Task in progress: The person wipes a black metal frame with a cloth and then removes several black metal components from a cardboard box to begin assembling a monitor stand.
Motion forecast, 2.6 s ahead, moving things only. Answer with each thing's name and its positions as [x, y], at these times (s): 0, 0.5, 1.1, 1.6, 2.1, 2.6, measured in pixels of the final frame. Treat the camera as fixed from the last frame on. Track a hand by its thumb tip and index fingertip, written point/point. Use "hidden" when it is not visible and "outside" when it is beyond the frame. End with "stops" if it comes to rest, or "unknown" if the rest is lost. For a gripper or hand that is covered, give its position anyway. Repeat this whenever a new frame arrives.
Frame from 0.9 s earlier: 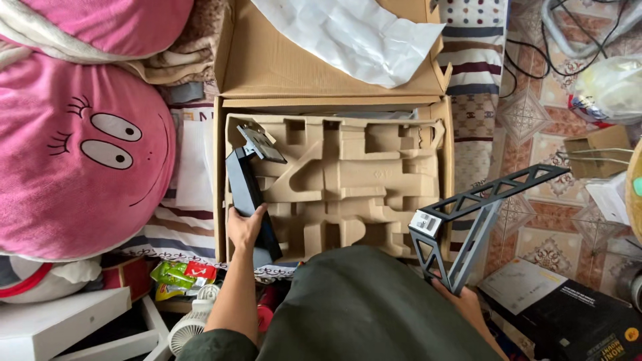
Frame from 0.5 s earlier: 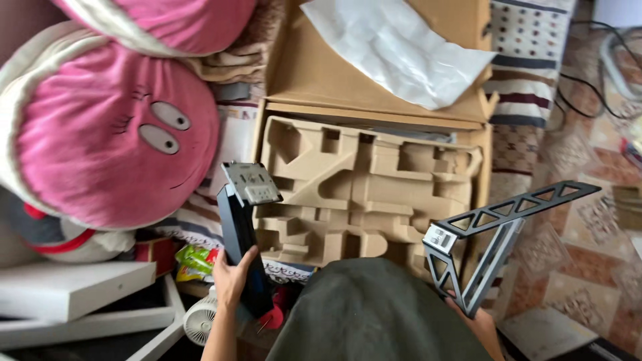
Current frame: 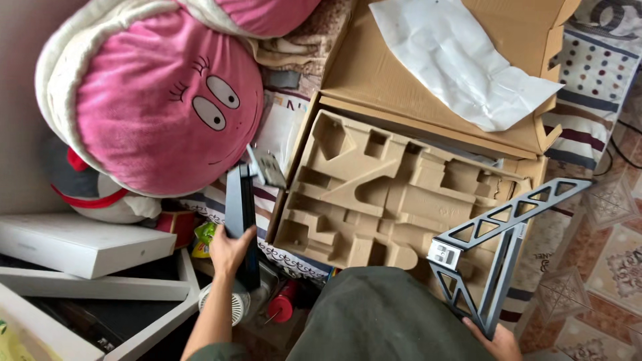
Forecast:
black monitor stand column with mounting plate: [242, 219] [237, 186] [264, 185] [256, 184] stops
black V-shaped metal lattice stand base: [483, 247] [479, 265] [457, 223] [354, 193] [332, 193] [337, 200]
left hand: [254, 228]/[237, 231] [248, 191]/[227, 190] [269, 194]/[255, 188] [273, 174]/[310, 201] [300, 218]/[313, 221] [316, 246]/[330, 257]
right hand: [465, 316]/[476, 333] [463, 338]/[473, 336] [438, 291]/[440, 298] [390, 224]/[402, 219] [401, 175]/[400, 149] [383, 161]/[398, 123]

